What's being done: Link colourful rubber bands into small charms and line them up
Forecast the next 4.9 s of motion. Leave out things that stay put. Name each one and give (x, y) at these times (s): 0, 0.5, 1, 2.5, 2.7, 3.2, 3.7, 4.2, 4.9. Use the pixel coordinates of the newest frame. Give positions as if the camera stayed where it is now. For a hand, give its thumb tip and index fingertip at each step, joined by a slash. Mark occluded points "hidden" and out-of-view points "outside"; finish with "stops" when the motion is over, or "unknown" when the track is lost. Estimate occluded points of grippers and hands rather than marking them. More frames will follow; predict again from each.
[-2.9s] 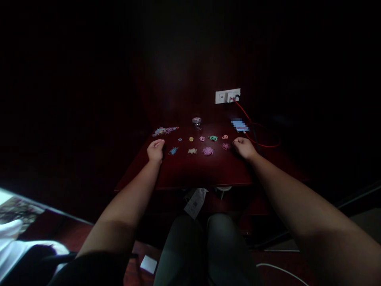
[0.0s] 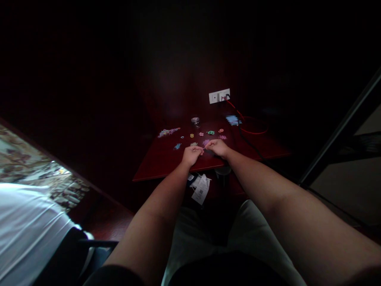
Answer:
pink rubber band: (204, 148) (196, 145) (199, 116) (201, 133) stops
left hand: (203, 150)/(203, 150) (197, 143)/(197, 145) (198, 116)/(198, 119) (200, 134)/(199, 136) (201, 134)/(200, 136) (198, 133)/(197, 135) stops
right hand: (205, 148)/(205, 148) (191, 141)/(195, 140) (197, 110)/(202, 111) (202, 132)/(204, 134) stops

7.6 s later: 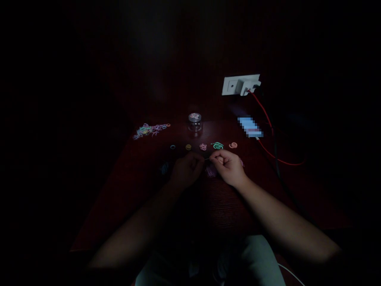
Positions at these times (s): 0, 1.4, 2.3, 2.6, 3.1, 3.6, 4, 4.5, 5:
pink rubber band: (207, 160) (240, 158) (233, 161) (230, 164) hidden hidden hidden hidden hidden
left hand: (202, 161)/(201, 161) (200, 166)/(197, 169) (199, 164)/(195, 168) (199, 164)/(196, 168) (199, 165)/(196, 169) (200, 166)/(197, 169) (200, 166)/(197, 169) (199, 165)/(195, 169) (182, 153)/(180, 160)
right hand: (211, 159)/(211, 162) (243, 158)/(241, 159) (238, 164)/(237, 164) (232, 171)/(231, 170) (239, 166)/(242, 170) (239, 167)/(241, 164) (247, 171)/(250, 169) (234, 165)/(237, 160) (230, 171)/(238, 152)

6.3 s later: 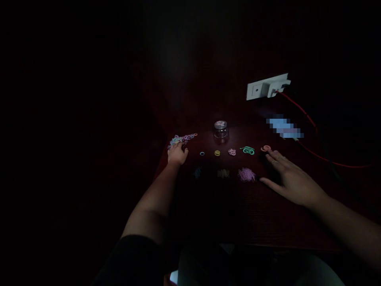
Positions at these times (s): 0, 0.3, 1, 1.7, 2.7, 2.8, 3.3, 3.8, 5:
pink rubber band: hidden hidden hidden hidden (178, 158) (178, 161) (179, 174) (207, 187) (243, 198)
left hand: (187, 149)/(185, 144) (186, 149)/(182, 143) (185, 147)/(181, 144) (184, 147)/(183, 146) (178, 160)/(172, 160) (179, 163)/(172, 163) (180, 176)/(178, 173) (210, 189)/(206, 187) (246, 203)/(238, 193)
right hand: (262, 180)/(264, 154) (262, 178)/(264, 154) (265, 174)/(265, 155) (266, 173)/(266, 154) (272, 169)/(271, 162) (273, 170)/(272, 166) (268, 173)/(275, 175) (252, 199)/(257, 197) (250, 204)/(249, 203)

